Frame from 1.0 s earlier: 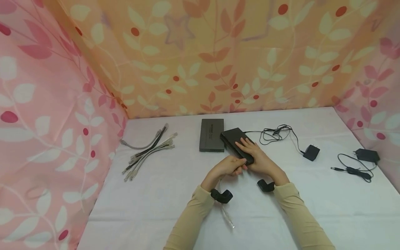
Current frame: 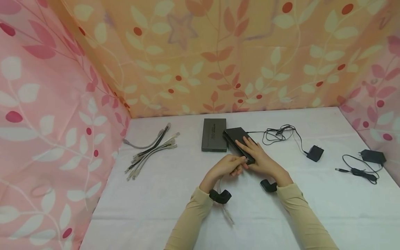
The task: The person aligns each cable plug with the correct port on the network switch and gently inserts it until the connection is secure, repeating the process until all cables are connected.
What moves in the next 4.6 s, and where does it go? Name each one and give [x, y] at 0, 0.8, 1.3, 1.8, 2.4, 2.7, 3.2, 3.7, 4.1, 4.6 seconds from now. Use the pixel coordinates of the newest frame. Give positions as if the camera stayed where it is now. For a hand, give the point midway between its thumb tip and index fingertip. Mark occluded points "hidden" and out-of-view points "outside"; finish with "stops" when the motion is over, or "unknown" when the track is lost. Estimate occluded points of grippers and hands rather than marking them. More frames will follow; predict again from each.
gray ethernet cable: [150, 155] [150, 155] [150, 155] [150, 155] [149, 159] [153, 167] [158, 167] [164, 165] [178, 162] [193, 163]
left hand: [246, 164] [218, 153] [187, 144] [170, 145] [172, 148] [174, 147] [178, 145] [187, 144] [200, 144] [216, 150]

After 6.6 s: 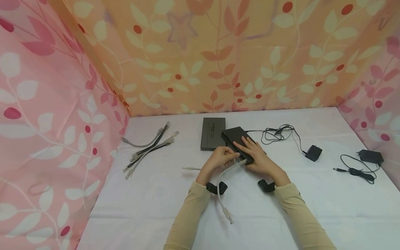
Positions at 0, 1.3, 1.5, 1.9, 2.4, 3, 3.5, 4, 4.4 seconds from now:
left hand: [237, 158] [238, 156] [238, 156] [223, 150] [191, 142] [170, 143] [159, 144] stops

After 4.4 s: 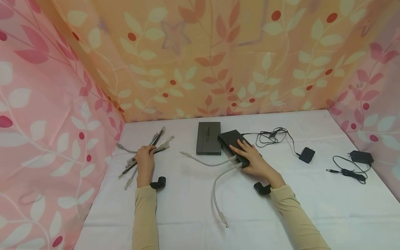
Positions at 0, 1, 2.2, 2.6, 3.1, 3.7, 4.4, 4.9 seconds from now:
gray ethernet cable: [139, 165] [148, 162] [169, 159] [179, 159] [191, 161] [202, 171] [206, 175] [207, 174]
left hand: [153, 149] [162, 144] [188, 149] [199, 151] [213, 152] [221, 156] [226, 157] [227, 155]

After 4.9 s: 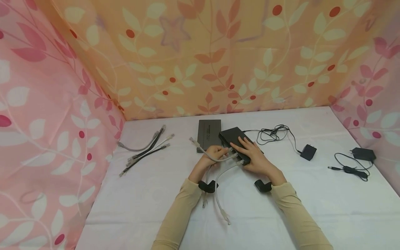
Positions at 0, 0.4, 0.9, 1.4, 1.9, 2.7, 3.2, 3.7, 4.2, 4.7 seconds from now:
left hand: [228, 153] [228, 153] [228, 153] [206, 144] [188, 142] [172, 143] [166, 145] stops

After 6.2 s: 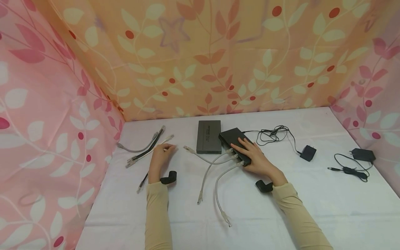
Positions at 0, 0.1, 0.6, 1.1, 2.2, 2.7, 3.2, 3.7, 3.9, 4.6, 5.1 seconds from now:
black ethernet cable: [152, 167] [153, 167] [161, 167] hidden hidden hidden hidden hidden hidden hidden hidden
left hand: [173, 147] [174, 147] [183, 146] [194, 147] [216, 150] [219, 149] [224, 148] stops

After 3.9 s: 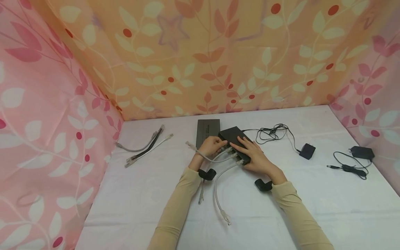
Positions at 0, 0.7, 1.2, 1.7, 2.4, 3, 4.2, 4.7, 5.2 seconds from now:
black network switch: [235, 143] [236, 143] [236, 144] [237, 144] [240, 145] [246, 147] [246, 147] [249, 148] [251, 149]
left hand: [224, 146] [225, 146] [226, 147] [224, 149] [227, 147] [231, 149] [229, 148] [223, 149] [214, 150]
right hand: [237, 155] [237, 156] [237, 156] [238, 156] [239, 159] [243, 160] [242, 162] unknown

